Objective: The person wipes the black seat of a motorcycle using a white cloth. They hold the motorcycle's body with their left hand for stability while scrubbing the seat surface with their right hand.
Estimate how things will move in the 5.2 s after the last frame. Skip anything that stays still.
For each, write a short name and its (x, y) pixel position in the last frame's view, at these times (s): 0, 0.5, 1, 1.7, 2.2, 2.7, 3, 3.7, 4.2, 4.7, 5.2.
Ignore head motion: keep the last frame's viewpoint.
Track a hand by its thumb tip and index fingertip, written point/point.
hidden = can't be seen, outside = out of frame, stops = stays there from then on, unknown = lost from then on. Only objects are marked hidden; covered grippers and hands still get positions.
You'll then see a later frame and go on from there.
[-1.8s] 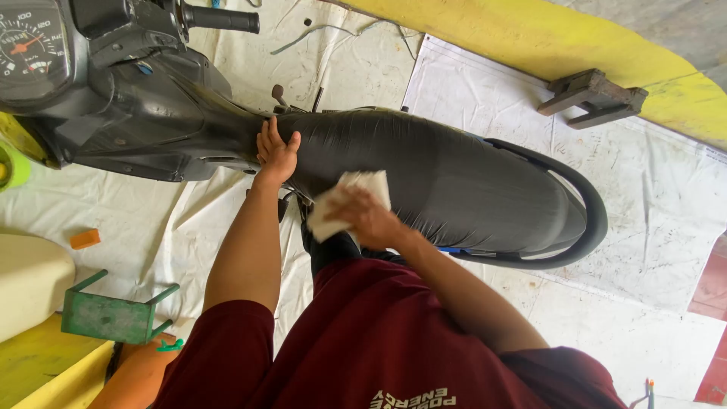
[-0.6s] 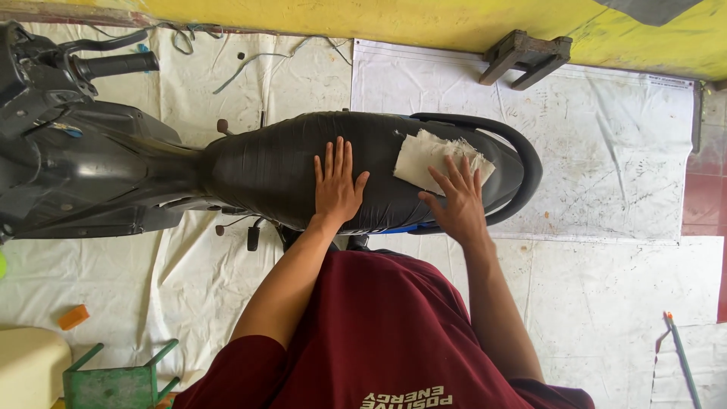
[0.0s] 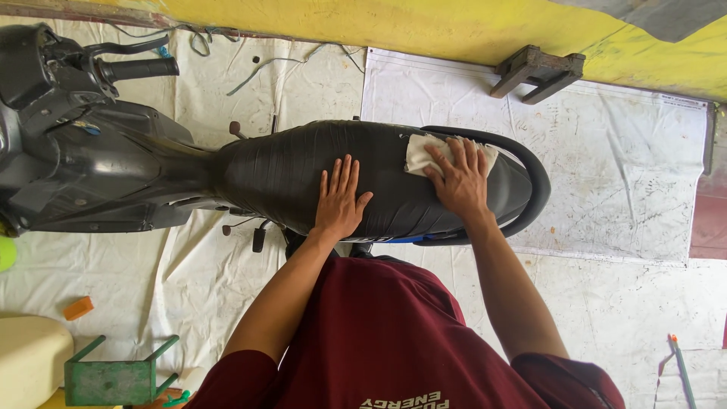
white cloth: (448, 157) (444, 140) (463, 185) (372, 157) (386, 111) (286, 172) (355, 117) (323, 173) (269, 157) (296, 103) (296, 175)
left hand: (370, 192)/(354, 161) (368, 194)/(352, 164) (308, 176)/(289, 151) (256, 174)/(212, 147) (253, 173)/(215, 145) (251, 172)/(218, 141) (248, 171)/(218, 143) (241, 166)/(218, 144) (227, 162)/(216, 136) (222, 151)/(236, 142) (216, 153)/(227, 141)
right hand: (427, 169)/(431, 146) (430, 148)/(433, 131) (475, 196)/(468, 196) (345, 183)/(330, 162) (387, 102)/(404, 86) (302, 195)/(275, 177) (372, 107)/(367, 106) (337, 158)/(342, 156) (256, 194)/(237, 171) (292, 116)/(301, 101) (307, 158)/(303, 142)

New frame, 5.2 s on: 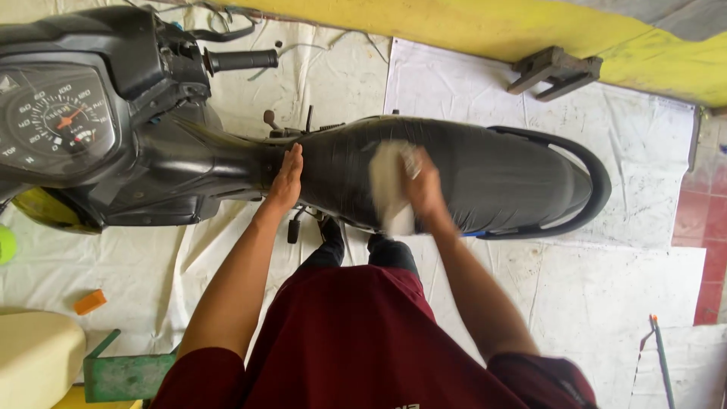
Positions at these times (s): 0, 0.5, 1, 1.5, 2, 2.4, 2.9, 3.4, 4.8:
white cloth: (392, 185) (364, 215) (398, 167) (488, 138) (427, 179) (425, 122) (447, 109) (392, 181) (395, 209)
left hand: (298, 160)/(299, 145) (298, 161)/(296, 147) (302, 166)/(297, 151) (318, 166)/(300, 146) (335, 169)/(295, 146) (332, 170)/(297, 144) (326, 164)/(305, 142) (320, 165)/(299, 144) (307, 176)/(296, 151)
right hand: (405, 169)/(401, 153) (369, 227)/(365, 207) (401, 183)/(401, 157) (488, 148)/(485, 127) (431, 179)/(428, 162) (433, 132)/(435, 114) (445, 115)/(450, 107) (397, 185)/(391, 170) (404, 213)/(397, 193)

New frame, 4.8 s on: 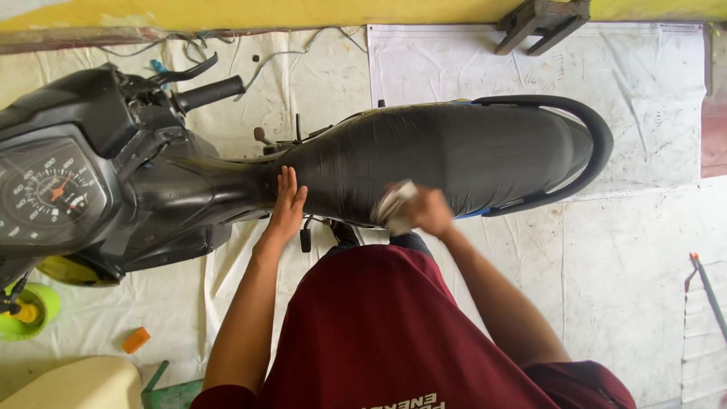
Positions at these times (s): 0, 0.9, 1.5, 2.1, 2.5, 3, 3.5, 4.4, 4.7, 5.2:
white cloth: (396, 206) (564, 117) (475, 130) (546, 172) (489, 199) (556, 146) (580, 132) (510, 140) (359, 203) (445, 121)
left hand: (306, 189)/(291, 167) (377, 186)/(354, 165) (410, 180)/(370, 153) (440, 193)/(436, 163) (454, 193)/(440, 168) (389, 185)/(358, 166) (385, 186)/(353, 166) (315, 186)/(282, 158) (312, 182)/(284, 155) (300, 178)/(276, 160)
right hand: (406, 208)/(395, 190) (565, 129)/(562, 112) (494, 139)/(480, 127) (555, 176)/(548, 153) (496, 210)/(480, 192) (553, 156)/(554, 129) (591, 144)/(585, 106) (500, 149)/(493, 126) (369, 216)/(348, 194) (439, 121)/(439, 103)

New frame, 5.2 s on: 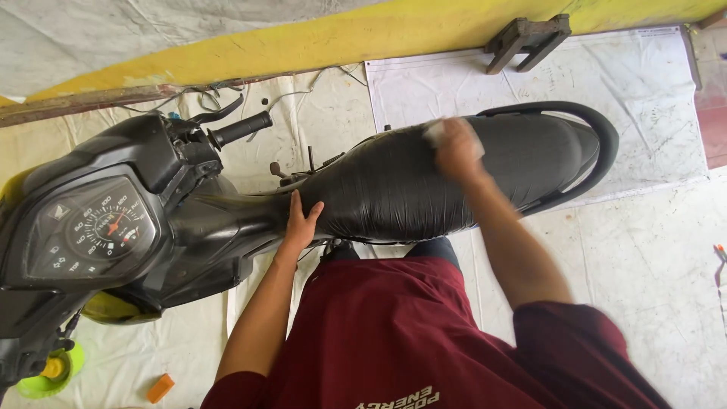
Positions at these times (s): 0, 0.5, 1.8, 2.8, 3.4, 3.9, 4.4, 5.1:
white cloth: (452, 137) (408, 148) (365, 172) (384, 243) (364, 261) (538, 179) (575, 125) (561, 116)
left hand: (321, 204)/(295, 190) (317, 218)/(297, 198) (302, 209)/(293, 196) (332, 216)/(313, 196) (327, 205)/(309, 192) (322, 198)/(304, 187) (466, 195)/(455, 167) (333, 195)/(289, 204)
right hand: (446, 138)/(445, 121) (412, 145)/(402, 135) (363, 173)/(354, 161) (401, 234)/(377, 219) (382, 255)/(358, 257) (528, 198)/(535, 170) (581, 144)/(570, 123) (567, 130)/(562, 110)

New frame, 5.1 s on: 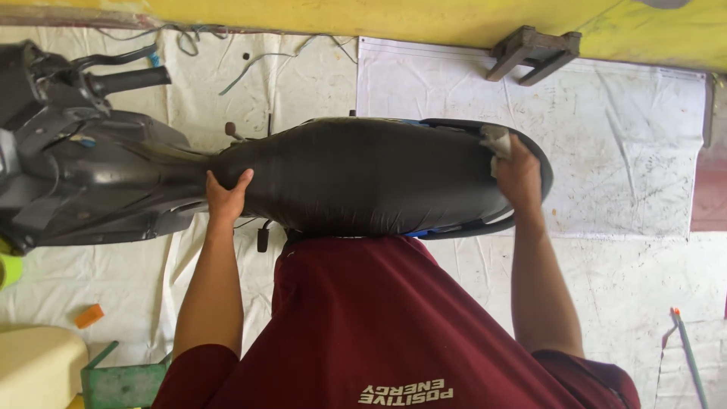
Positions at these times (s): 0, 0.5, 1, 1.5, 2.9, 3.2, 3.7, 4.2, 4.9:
white cloth: (496, 145) (343, 147) (256, 237) (251, 180) (336, 153) (268, 246) (387, 167) (393, 184) (356, 193)
left hand: (248, 172)/(205, 171) (244, 174)/(206, 169) (207, 173)/(200, 162) (226, 173)/(220, 166) (254, 181)/(218, 158) (253, 183)/(217, 160) (243, 190)/(216, 160) (248, 182)/(210, 169) (246, 180)/(215, 161)
right hand: (498, 162)/(499, 139) (354, 152)/(337, 127) (270, 219)/(243, 213) (262, 188)/(230, 180) (329, 167)/(323, 136) (279, 243)/(265, 225) (383, 186)/(382, 151) (402, 190)/(399, 186) (376, 194)/(355, 170)

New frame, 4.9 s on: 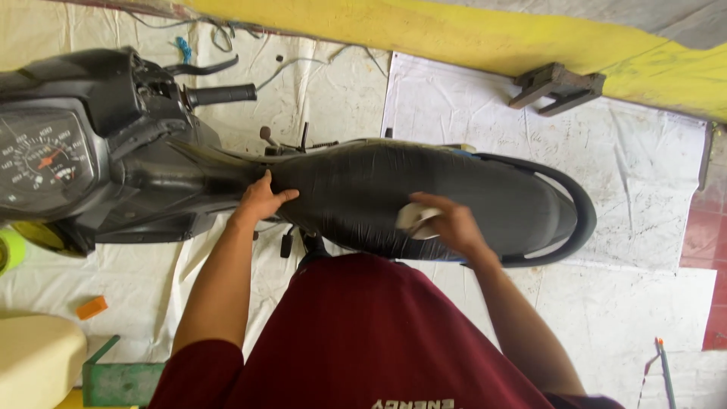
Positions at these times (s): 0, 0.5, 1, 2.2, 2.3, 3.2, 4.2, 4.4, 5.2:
white cloth: (417, 220) (396, 164) (428, 163) (439, 172) (357, 174) (325, 248) (394, 195) (501, 158) (492, 167)
left hand: (298, 193)/(264, 169) (294, 191)/(262, 163) (289, 193)/(264, 162) (280, 186)/(253, 162) (263, 178)/(252, 159) (258, 180)/(265, 167) (324, 206)/(290, 168) (328, 195)/(286, 161) (321, 195)/(282, 163)
right hand: (436, 223)/(417, 199) (401, 178)/(391, 156) (430, 163)/(433, 152) (435, 179)/(437, 157) (359, 186)/(350, 163) (314, 263)/(305, 266) (411, 197)/(405, 189) (499, 166)/(507, 165) (494, 183)/(500, 167)

